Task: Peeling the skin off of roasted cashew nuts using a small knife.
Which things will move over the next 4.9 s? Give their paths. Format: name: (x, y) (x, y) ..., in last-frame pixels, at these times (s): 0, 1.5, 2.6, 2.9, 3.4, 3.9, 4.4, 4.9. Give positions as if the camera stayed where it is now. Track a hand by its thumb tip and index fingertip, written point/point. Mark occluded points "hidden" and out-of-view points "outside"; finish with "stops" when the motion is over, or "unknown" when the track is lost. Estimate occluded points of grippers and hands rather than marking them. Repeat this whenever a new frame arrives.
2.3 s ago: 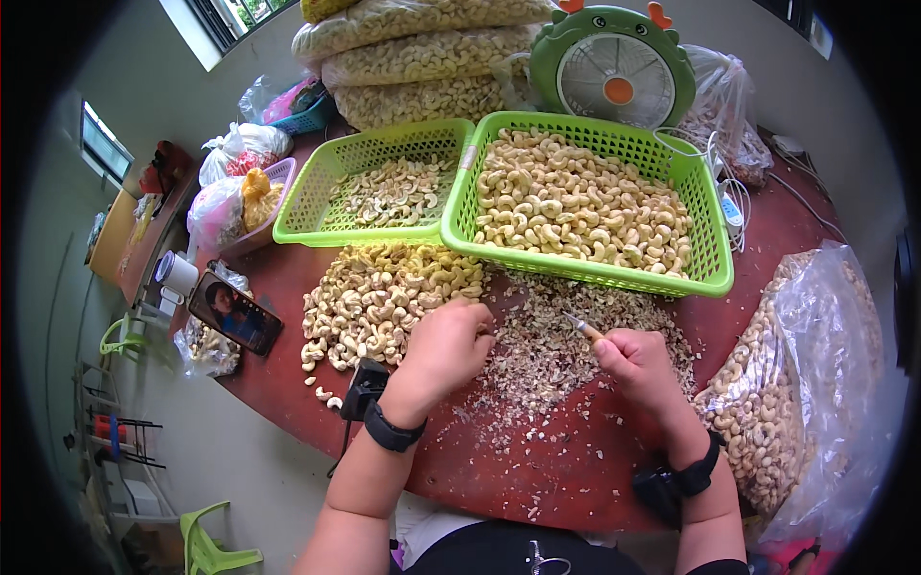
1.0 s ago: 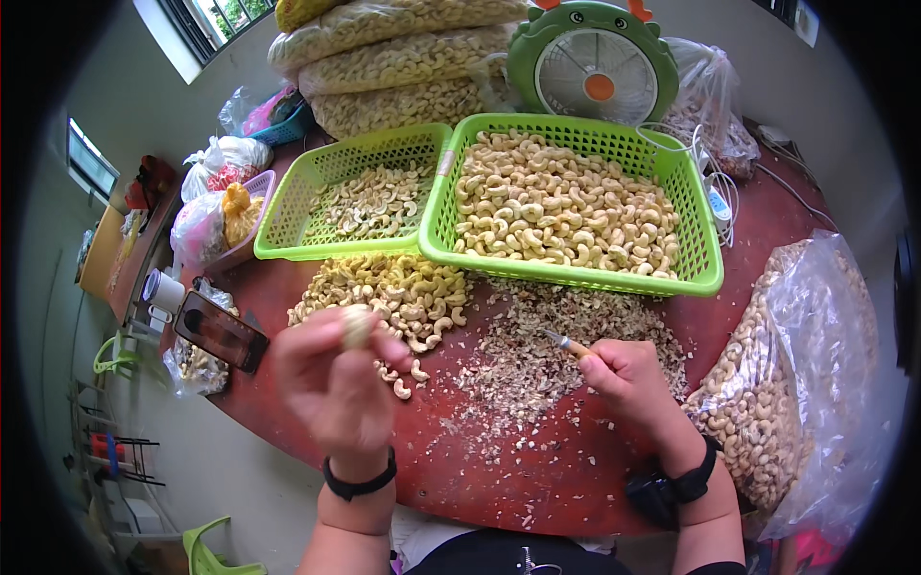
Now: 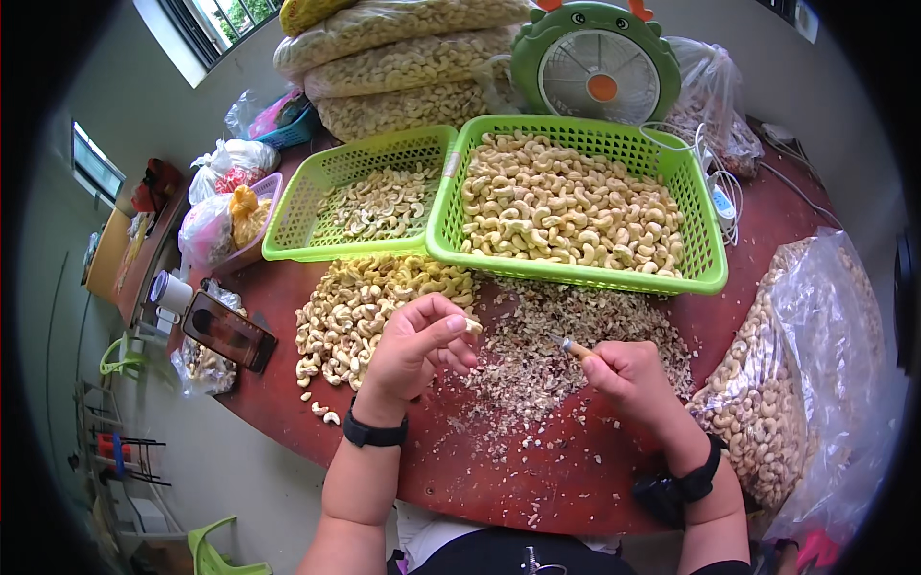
small wooden-handled knife: (574, 348) (575, 354) (549, 373) (549, 373) (550, 366) stops
pale whole cashew nut: (471, 326) (504, 338) (531, 348) (530, 352) (527, 351) (523, 356) (527, 347) (525, 341)
left hand: (459, 322)/(463, 318) (500, 348)/(498, 337) (521, 367)/(532, 342) (522, 370)/(531, 348) (523, 370)/(528, 347) (521, 372)/(519, 355) (521, 366)/(522, 343) (521, 363)/(517, 344)
right hand: (584, 365)/(598, 377) (579, 371)/(595, 384) (562, 385)/(577, 400) (560, 384)/(576, 398) (559, 378)/(573, 397) stops

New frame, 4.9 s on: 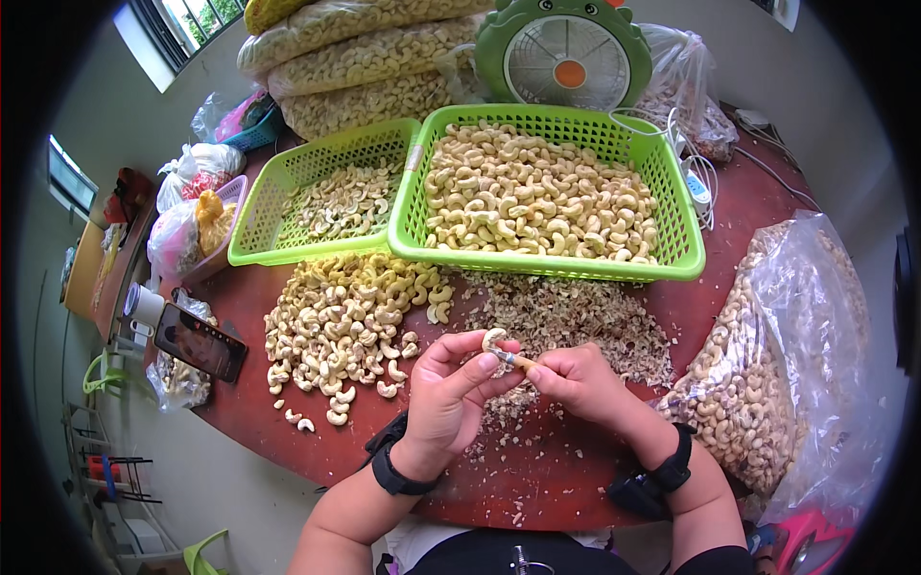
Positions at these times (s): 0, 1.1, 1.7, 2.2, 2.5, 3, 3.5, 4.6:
pale whole cashew nut: (494, 338) (497, 350) (488, 348) (489, 354) (483, 351) (476, 344) (477, 346) (480, 356)

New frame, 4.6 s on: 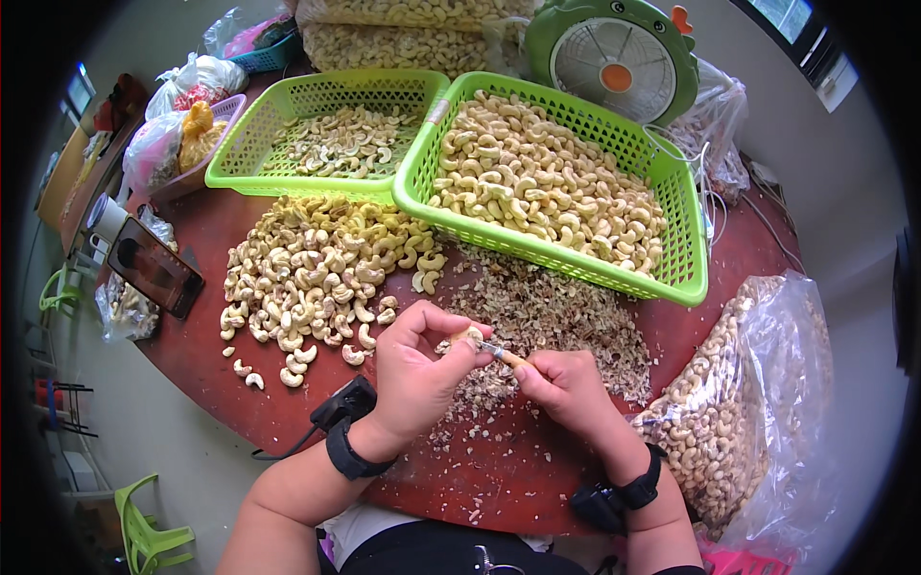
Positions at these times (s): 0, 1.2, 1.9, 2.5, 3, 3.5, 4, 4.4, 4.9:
small wooden-handled knife: (505, 355) (521, 341) (509, 352) (509, 350) (519, 345) (511, 352) (541, 326) (542, 322) (548, 327)
pale whole cashew nut: (471, 338) (470, 319) (482, 318) (480, 329) (491, 339) (488, 329) (494, 381) hidden hidden
left hand: (474, 336)/(468, 327) (460, 324)/(468, 313) (475, 337)/(480, 324) (462, 336)/(484, 320) (487, 348)/(496, 327) (481, 341)/(487, 325) (495, 399)/(497, 368) (413, 259)/(423, 232) (408, 290)/(419, 267)
right hand: (518, 374)/(529, 385) (531, 359)/(547, 381) (520, 369)/(528, 384) (523, 367)/(535, 384) (529, 363)/(534, 380) (524, 368)/(532, 383) (553, 347)/(558, 364) stops

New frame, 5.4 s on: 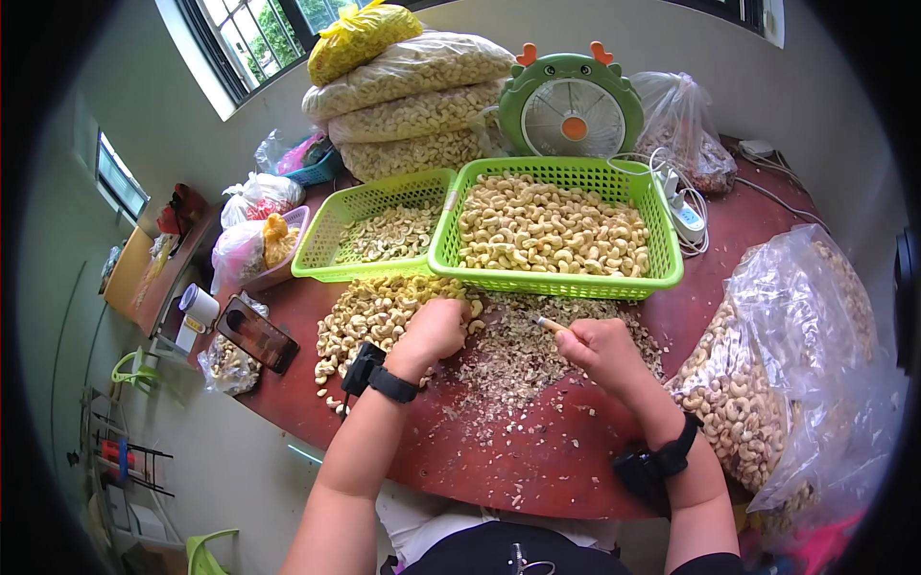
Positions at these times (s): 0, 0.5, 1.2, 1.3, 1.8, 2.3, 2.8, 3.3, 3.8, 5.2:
small wooden-handled knife: (550, 323) (552, 326) (565, 335) (569, 337) (568, 332) (516, 348) (483, 357) (488, 366) stops
cashew nut with brown skin patches: hidden hidden hidden hidden hidden (451, 347) (449, 346) (463, 346) (463, 354) (466, 360)
left hand: (460, 328)/(465, 319) (464, 334)/(468, 330) (458, 335)/(463, 333) (461, 336)/(463, 334) (417, 308)/(416, 298) (445, 358)/(457, 340) (442, 357)/(457, 334) (457, 356)/(471, 332) (460, 357)/(464, 344) (465, 363)/(465, 356)
right hand: (560, 338)/(576, 352) (565, 336)/(582, 350) (575, 346)/(590, 361) (582, 348)/(598, 364) (571, 342)/(592, 363) (516, 360)/(539, 380) (488, 366)/(509, 384) (495, 372)/(510, 390) stops

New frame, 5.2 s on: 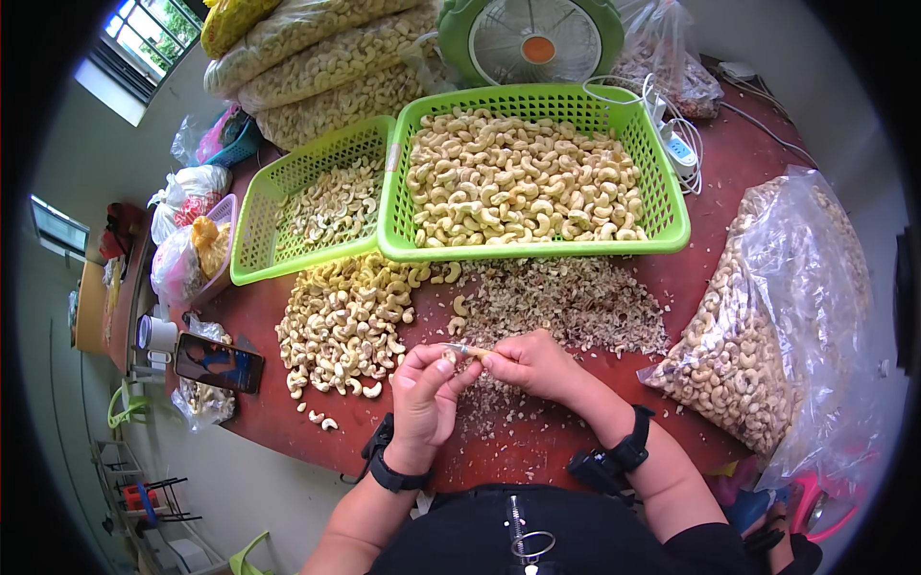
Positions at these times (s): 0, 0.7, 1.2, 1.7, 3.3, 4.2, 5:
left hand: (448, 361)/(446, 352) (458, 360)/(454, 329) (454, 368)/(451, 340) (457, 363)/(447, 347) (440, 361)/(436, 337) (444, 363)/(443, 336) (446, 368)/(449, 351)
right hand: (486, 364)/(496, 371) (488, 365)/(507, 372) (490, 369)/(509, 377) (490, 365)/(511, 374) (487, 373)/(508, 379) (488, 372)/(509, 382) (488, 374)/(516, 386)

